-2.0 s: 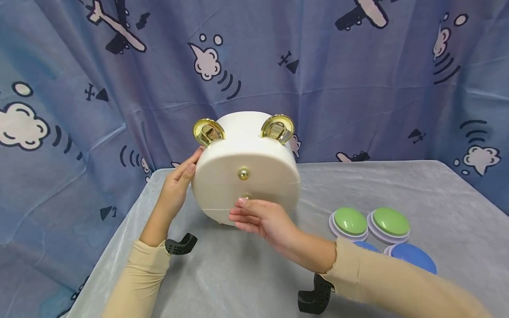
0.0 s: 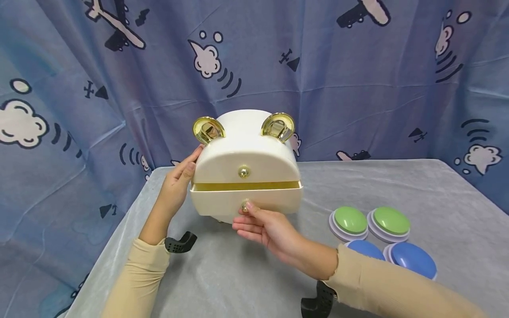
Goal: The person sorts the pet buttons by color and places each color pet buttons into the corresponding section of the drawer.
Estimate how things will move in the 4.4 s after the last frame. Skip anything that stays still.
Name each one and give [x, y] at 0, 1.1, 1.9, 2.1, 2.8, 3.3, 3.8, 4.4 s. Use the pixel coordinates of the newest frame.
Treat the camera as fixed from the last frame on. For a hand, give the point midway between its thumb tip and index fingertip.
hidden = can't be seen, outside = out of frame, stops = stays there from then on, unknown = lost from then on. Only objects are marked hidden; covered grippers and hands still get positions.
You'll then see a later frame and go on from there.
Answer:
cream drawer with gold knob: [246, 200] [247, 206] [247, 211] [247, 213] [247, 219] [248, 223] [247, 226] [247, 229]
right hand: [251, 209] [250, 219] [250, 227] [251, 229] [249, 242] [252, 249] [250, 258] [250, 264]

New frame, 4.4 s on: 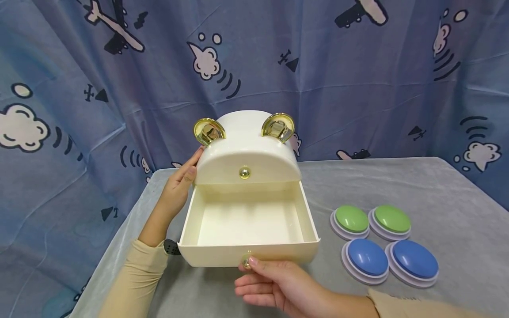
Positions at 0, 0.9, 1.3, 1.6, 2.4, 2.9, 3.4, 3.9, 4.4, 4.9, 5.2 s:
right hand: [251, 265] [252, 270] [267, 290] [312, 251] [355, 193] [366, 190] [366, 195] [364, 203] [359, 213] [356, 218] [355, 216]

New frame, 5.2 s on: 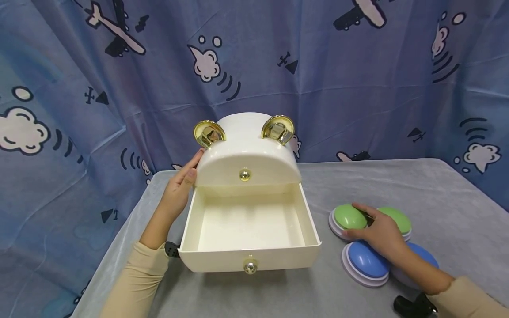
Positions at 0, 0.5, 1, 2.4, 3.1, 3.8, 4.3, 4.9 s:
green pet button: [348, 221] [345, 196] [319, 185] [223, 217] [224, 226] stops
right hand: [355, 218] [351, 191] [327, 180] [228, 212] [229, 223] [237, 213] [300, 193] [364, 193]

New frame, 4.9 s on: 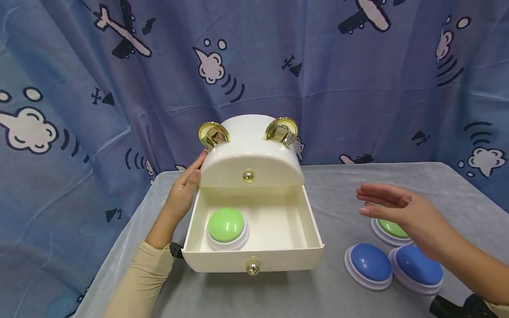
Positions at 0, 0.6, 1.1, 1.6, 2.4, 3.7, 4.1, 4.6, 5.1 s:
green pet button: [392, 230] [392, 230] [392, 230] [392, 230] [393, 226] [334, 194] [318, 188] [286, 197] [265, 204]
right hand: [367, 195] [408, 198] [413, 209] unknown

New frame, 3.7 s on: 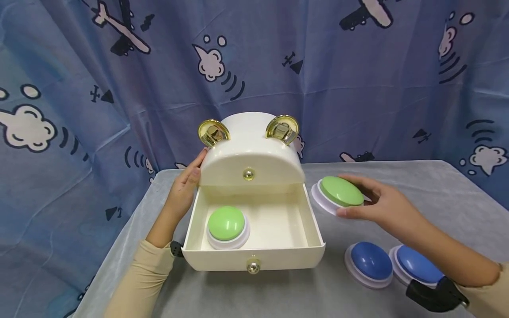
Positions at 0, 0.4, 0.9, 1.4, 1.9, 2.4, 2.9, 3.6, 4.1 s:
green pet button: [338, 195] [322, 188] [287, 197] [266, 203] [259, 209] [263, 210] [266, 216] [268, 223] [269, 224]
right hand: [345, 190] [332, 184] [295, 191] [273, 198] [265, 208] [268, 210] [271, 216] [275, 223] [280, 229]

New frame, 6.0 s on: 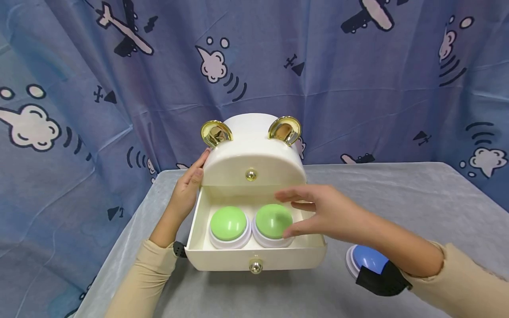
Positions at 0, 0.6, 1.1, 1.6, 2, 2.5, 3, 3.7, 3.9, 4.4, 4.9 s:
cream drawer with gold knob: [255, 232] [255, 232] [255, 232] [255, 232] [255, 232] [255, 231] [253, 225] [252, 217] [252, 214] [252, 206] [253, 199]
right hand: [286, 216] [295, 262] [272, 299] [263, 293] [261, 278] [259, 266] [258, 248] [256, 228] [257, 225] [256, 213] [258, 204]

